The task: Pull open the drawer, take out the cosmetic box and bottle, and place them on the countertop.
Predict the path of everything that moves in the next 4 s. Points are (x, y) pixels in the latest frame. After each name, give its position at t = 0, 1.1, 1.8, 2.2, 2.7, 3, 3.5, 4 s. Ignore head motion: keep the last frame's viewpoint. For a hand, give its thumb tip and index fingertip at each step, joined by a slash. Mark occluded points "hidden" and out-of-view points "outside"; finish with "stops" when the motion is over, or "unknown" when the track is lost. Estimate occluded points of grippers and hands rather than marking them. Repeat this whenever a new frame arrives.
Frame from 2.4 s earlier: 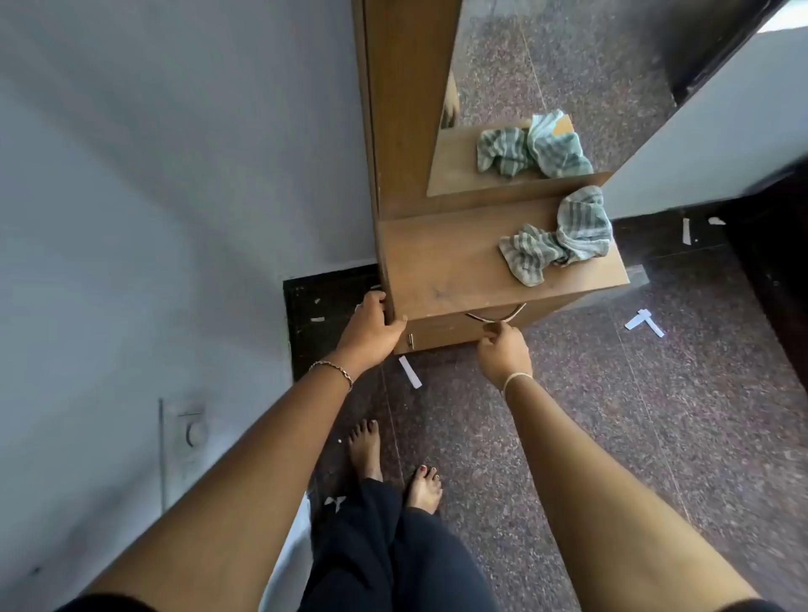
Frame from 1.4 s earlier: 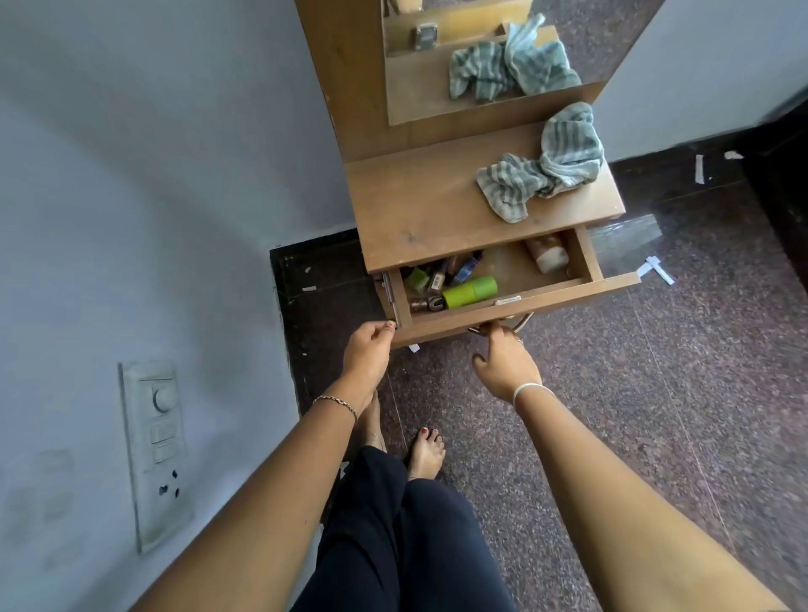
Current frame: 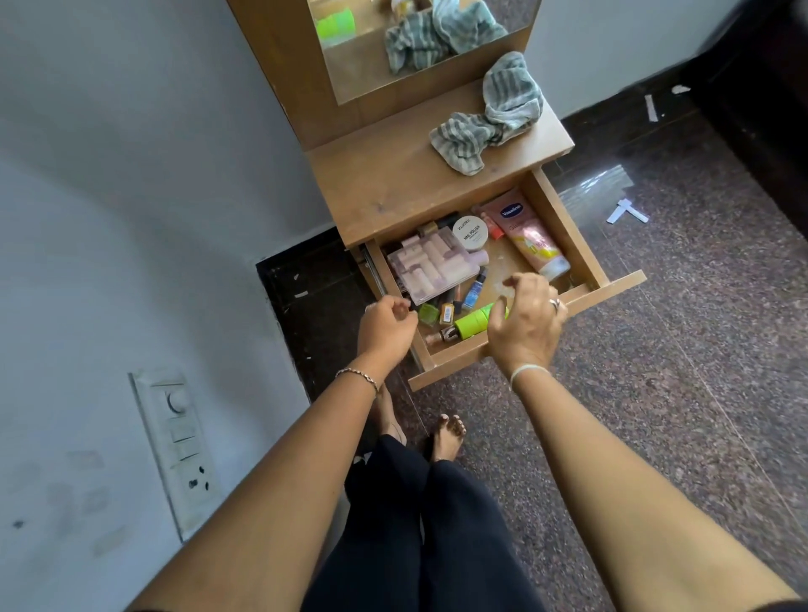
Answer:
clear plastic cosmetic box: (433, 265) (447, 267) (367, 171) (362, 149) (369, 152) stops
pink bottle: (478, 257) (478, 257) (478, 257) (478, 257) (478, 257) (478, 257) (452, 267) (460, 265)
left hand: (413, 312)/(409, 303) (437, 270)/(422, 254) (343, 208)/(334, 199) (341, 187)/(328, 176) (348, 180)/(336, 169) (425, 241)/(428, 247) (440, 272)/(441, 262) (456, 268)/(453, 256)
right hand: (503, 297)/(510, 283) (488, 273)/(485, 264) (410, 175)/(413, 172) (409, 159)/(408, 151) (460, 183)/(453, 177) (492, 254)/(497, 250) (471, 275)/(463, 260) (474, 278)/(467, 248)

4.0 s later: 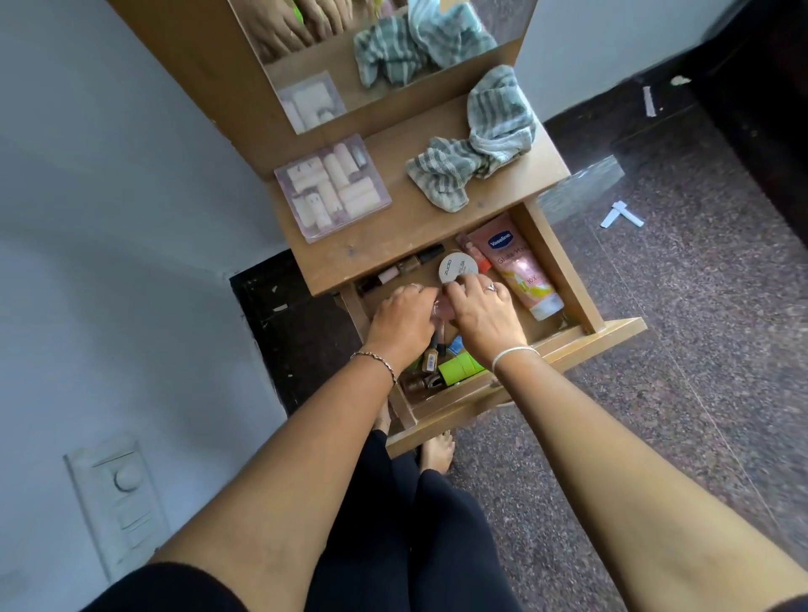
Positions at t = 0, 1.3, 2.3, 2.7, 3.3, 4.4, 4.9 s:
pink bottle: (443, 307) (345, 150) (333, 152) stops
green nail polish: (411, 356) (411, 356) (419, 345) (428, 345) (427, 336) (315, 180) (313, 182)
amber nail polish: (432, 357) (432, 357) (432, 357) (438, 347) (441, 343) (361, 172) (352, 175)
left hand: (439, 314)/(435, 299) (329, 176)/(314, 155) (403, 351)/(408, 329) (412, 346)/(410, 335) (423, 339)/(414, 324) (324, 184)/(307, 167) (321, 196)/(287, 167)
right hand: (458, 321)/(451, 288) (451, 261)/(457, 252) (431, 364)/(437, 316) (434, 368)/(443, 328) (444, 332)/(451, 326) (375, 157)/(376, 173) (381, 173)/(391, 175)

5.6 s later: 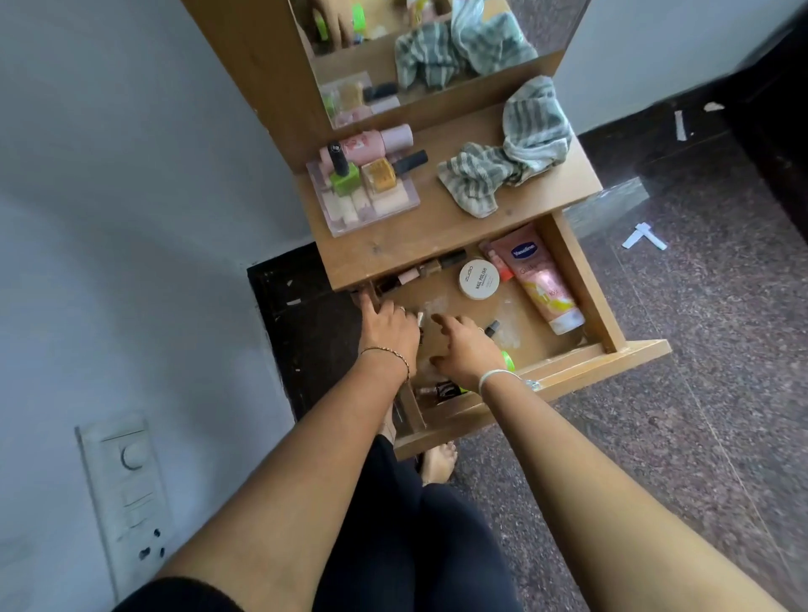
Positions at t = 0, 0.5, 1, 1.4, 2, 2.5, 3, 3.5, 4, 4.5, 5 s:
dark nail polish with white label: hidden hidden (422, 297) (385, 257) (351, 210) (350, 201) stops
shimmery nail polish with black cap: (419, 322) (422, 329) (452, 306) (435, 247) (412, 191) (399, 170) (405, 177) stops
nail polish with white cap: (399, 279) (399, 279) (399, 279) (399, 279) (399, 279) (399, 279) (399, 279) (399, 279) (399, 279) (409, 281) (420, 283)
left hand: (404, 355)/(402, 320) (410, 347)/(404, 319) (440, 314)/(428, 281) (418, 268)/(398, 243) (381, 203)/(346, 199) (371, 198)/(343, 194) (370, 213)/(338, 203) (387, 255)/(384, 254) (426, 311)/(415, 291) (403, 307)/(399, 293) (418, 288)/(416, 281)
right hand: (433, 362)/(435, 317) (419, 352)/(424, 312) (447, 332)/(456, 292) (435, 243)/(436, 224) (405, 197)/(409, 184) (400, 183)/(410, 160) (413, 202)/(427, 178) (458, 249)/(460, 241) (496, 338)/(493, 321) (480, 320)/(480, 306) (473, 290)/(467, 274)

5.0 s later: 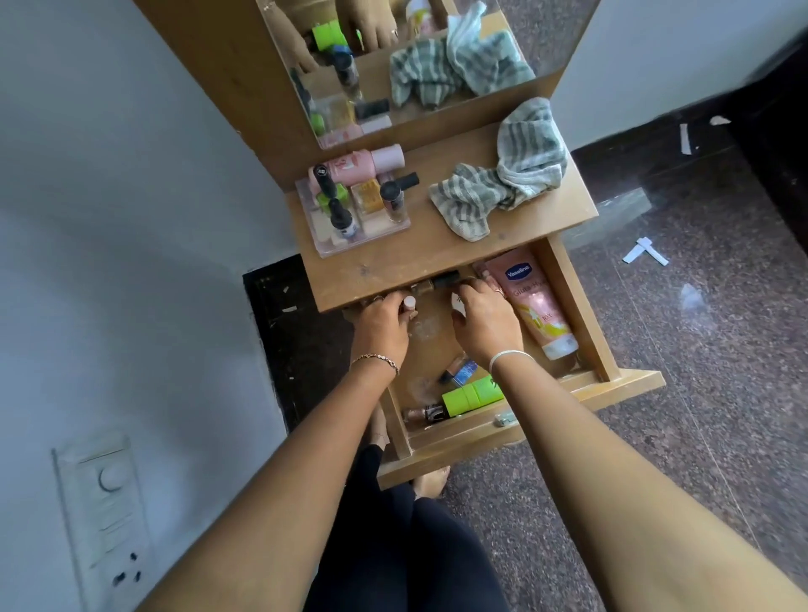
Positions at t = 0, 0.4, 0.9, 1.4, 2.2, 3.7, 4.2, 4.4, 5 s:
nail polish with white cap: (409, 304) (406, 303) (407, 308) (378, 288) (306, 216) (313, 217) stops
gold nail polish with black cap: (433, 284) (425, 290) (439, 305) (436, 281) (378, 201) (370, 210) stops
left hand: (408, 310)/(406, 301) (408, 311)/(404, 302) (411, 315)/(407, 300) (385, 296)/(377, 279) (311, 229)/(298, 210) (317, 231)/(297, 207) (375, 306)/(364, 307) (419, 351)/(414, 352) (421, 404)/(428, 395)
right hand: (464, 312)/(459, 295) (455, 299)/(442, 285) (465, 303)/(457, 299) (442, 285)/(449, 276) (384, 209)/(392, 195) (395, 243)/(405, 194) (466, 308)/(466, 305) (497, 367)/(488, 355) (483, 393)/(483, 369)

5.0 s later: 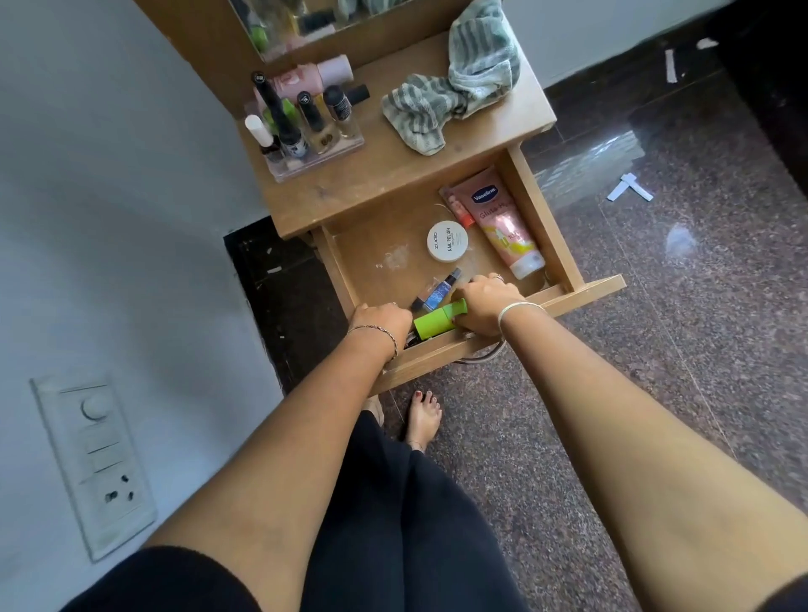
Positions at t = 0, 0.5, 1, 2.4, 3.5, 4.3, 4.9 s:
lime green bottle: (441, 319) (449, 321) (467, 297) (360, 169) (353, 159) stops
brown nail polish with black cap: (412, 336) (414, 341) (409, 345) (279, 178) (294, 167) stops
left hand: (394, 330)/(401, 324) (401, 339)/(401, 324) (408, 345)/(406, 333) (303, 179)/(285, 169) (306, 195)/(279, 187) (428, 294)/(417, 280) (440, 305)/(424, 286)
right hand: (453, 316)/(455, 295) (457, 324)/(461, 297) (474, 297)/(488, 278) (379, 150)/(396, 159) (392, 173)/(406, 164) (469, 283)/(463, 275) (446, 280)/(468, 286)

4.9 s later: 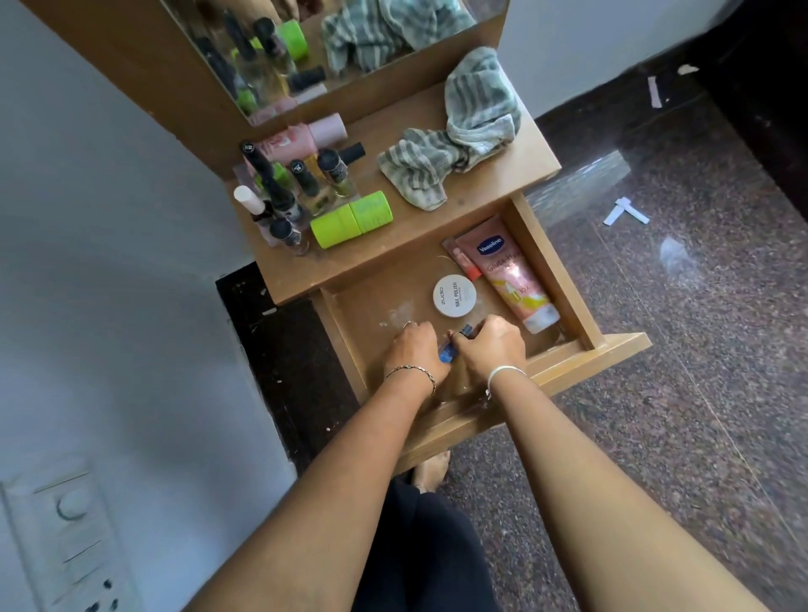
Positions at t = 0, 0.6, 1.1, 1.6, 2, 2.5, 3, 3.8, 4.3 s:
small blue bottle: (453, 348) (442, 342) (386, 283) (347, 262) (346, 253) stops
small peach tube with black cap: (429, 349) (429, 341) (347, 304) (293, 279) (294, 275) (294, 272) stops
left hand: (448, 360)/(430, 339) (448, 361)/(438, 337) (356, 291)/(341, 282) (299, 259)/(281, 266) (291, 249)/(276, 261) (286, 258)/(274, 251) (279, 253)/(269, 279) (444, 313)/(434, 284) (445, 306)/(438, 283)
right hand: (453, 332)/(477, 336) (445, 322)/(455, 331) (392, 259)/(399, 267) (370, 239)/(376, 253) (364, 236)/(373, 246) (361, 248)/(382, 245) (386, 271)/(393, 271) (466, 311)/(475, 295) (467, 295)/(470, 290)

